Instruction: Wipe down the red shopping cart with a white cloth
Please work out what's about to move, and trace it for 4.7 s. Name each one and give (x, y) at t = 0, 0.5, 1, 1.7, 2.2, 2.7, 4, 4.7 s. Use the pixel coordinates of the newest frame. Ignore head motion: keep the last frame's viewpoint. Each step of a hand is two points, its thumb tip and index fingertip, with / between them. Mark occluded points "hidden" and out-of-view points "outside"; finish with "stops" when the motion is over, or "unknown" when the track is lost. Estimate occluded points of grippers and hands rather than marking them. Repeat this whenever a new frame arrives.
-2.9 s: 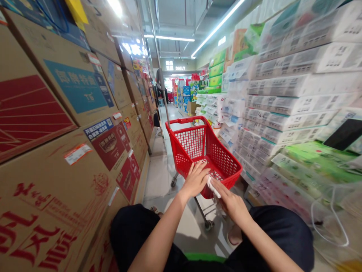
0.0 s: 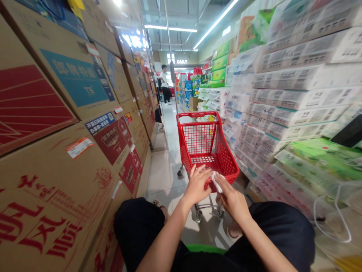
red shopping cart: (205, 153) (204, 152) (201, 154) (203, 152) (210, 152) (219, 153) (216, 152) (213, 154)
white cloth: (217, 183) (235, 179) (220, 191) (216, 164) (203, 176) (203, 177) (207, 170) (212, 167)
left hand: (208, 186)/(215, 173) (213, 184)/(216, 178) (206, 183)/(210, 177) (198, 173)/(203, 176) (194, 164)/(189, 155) (192, 163)/(191, 154) (187, 165)/(190, 153) (178, 165)/(183, 155)
right hand: (225, 192)/(216, 175) (239, 181)/(233, 171) (228, 198)/(217, 183) (219, 167)/(213, 161) (213, 182)/(203, 172) (214, 182)/(200, 169) (216, 174)/(205, 165) (217, 168)/(209, 160)

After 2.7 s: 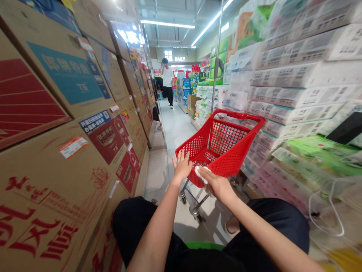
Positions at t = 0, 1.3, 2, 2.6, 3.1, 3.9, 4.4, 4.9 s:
red shopping cart: (217, 151) (214, 151) (212, 153) stops
white cloth: (201, 175) (205, 168) (210, 166) (205, 167) (207, 166) (225, 155) (227, 153) (245, 141)
left hand: (190, 162)/(189, 153) (185, 163)/(188, 152) (176, 164)/(182, 154) (188, 155)/(179, 150) (200, 172)/(203, 164) (204, 167)/(207, 161) (198, 165)/(200, 160) (201, 165)/(202, 160)
right hand: (212, 181)/(199, 168) (215, 172)/(203, 163) (215, 166)/(207, 158) (213, 171)/(203, 160) (215, 172)/(205, 161) (231, 162)/(224, 151) (237, 158)/(230, 147) (248, 152)/(243, 139)

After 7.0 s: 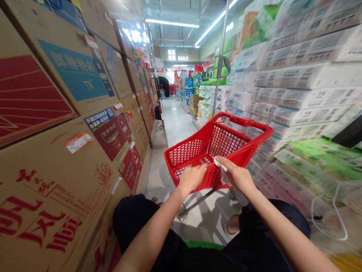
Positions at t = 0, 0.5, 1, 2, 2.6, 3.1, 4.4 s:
white cloth: (221, 166) (215, 167) (213, 168) (222, 161) (219, 164) (222, 162) (211, 171)
left hand: (206, 169)/(205, 167) (207, 169)/(206, 167) (207, 169)/(205, 167) (200, 171)/(197, 171) (203, 170)/(200, 171) (206, 170)/(203, 171) (207, 171)/(203, 173)
right hand: (228, 169)/(218, 157) (224, 174)/(213, 161) (222, 175)/(210, 161) (226, 168)/(217, 154) (223, 168)/(214, 156) (227, 168)/(218, 156) (219, 177)/(208, 164)

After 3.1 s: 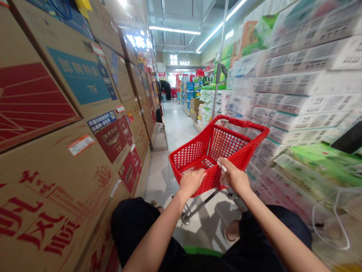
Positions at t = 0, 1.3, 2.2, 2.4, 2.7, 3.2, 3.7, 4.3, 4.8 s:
white cloth: (222, 167) (210, 176) (222, 167) (216, 174) (223, 174) (223, 181) (227, 180) (230, 181) (224, 181)
left hand: (205, 174)/(202, 175) (207, 176)/(202, 177) (206, 183)/(201, 178) (207, 181)/(200, 178) (212, 183)/(206, 180) (214, 182)/(210, 179) (214, 182)/(213, 178) (205, 180)/(204, 177) (209, 181)/(208, 179)
right hand: (226, 173)/(217, 160) (219, 182)/(207, 168) (229, 177)/(220, 163) (228, 187)/(215, 171) (232, 185)/(222, 170) (231, 193)/(220, 175) (236, 194)/(224, 176) (236, 191)/(227, 174) (233, 191)/(224, 174)

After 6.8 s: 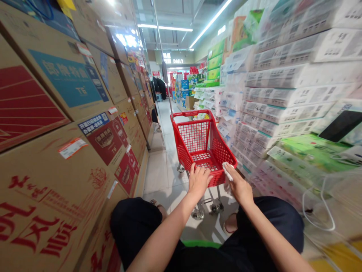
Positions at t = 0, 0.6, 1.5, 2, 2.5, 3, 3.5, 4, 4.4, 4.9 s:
white cloth: (227, 172) (223, 171) (232, 176) (232, 172) (234, 171) (240, 173) (226, 167) (228, 169) (221, 169) (220, 163)
left hand: (212, 176)/(210, 174) (215, 174)/(215, 171) (213, 168)/(214, 159) (214, 166)/(217, 155) (212, 168)/(214, 154) (204, 169)/(211, 155) (206, 168)/(212, 154) (219, 169)/(217, 157) (217, 167)/(224, 160) (222, 168)/(221, 156)
right hand: (230, 180)/(225, 165) (227, 178)/(221, 165) (236, 181)/(232, 167) (234, 175)/(231, 162) (236, 176)/(234, 161) (242, 182)/(241, 166) (231, 178)/(227, 160) (227, 175)/(231, 160) (217, 176)/(228, 156) (231, 173)/(231, 167)

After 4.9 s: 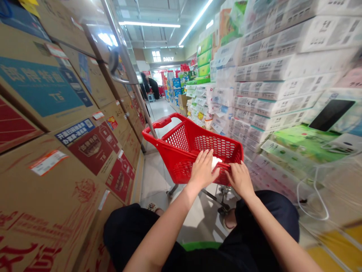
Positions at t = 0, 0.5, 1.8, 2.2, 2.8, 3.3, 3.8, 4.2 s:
white cloth: (214, 162) (190, 157) (185, 157) (196, 158) (193, 158) (195, 158) (183, 155) (170, 149)
left hand: (216, 168)/(215, 155) (190, 163)/(197, 153) (189, 163)/(195, 154) (195, 166)/(203, 158) (198, 167)/(205, 157) (199, 166)/(205, 156) (184, 163)/(191, 153) (172, 157)/(178, 147)
right hand: (226, 171)/(226, 166) (218, 176)/(218, 172) (215, 171)/(218, 171) (216, 171)/(215, 165) (206, 174)/(207, 157) stops

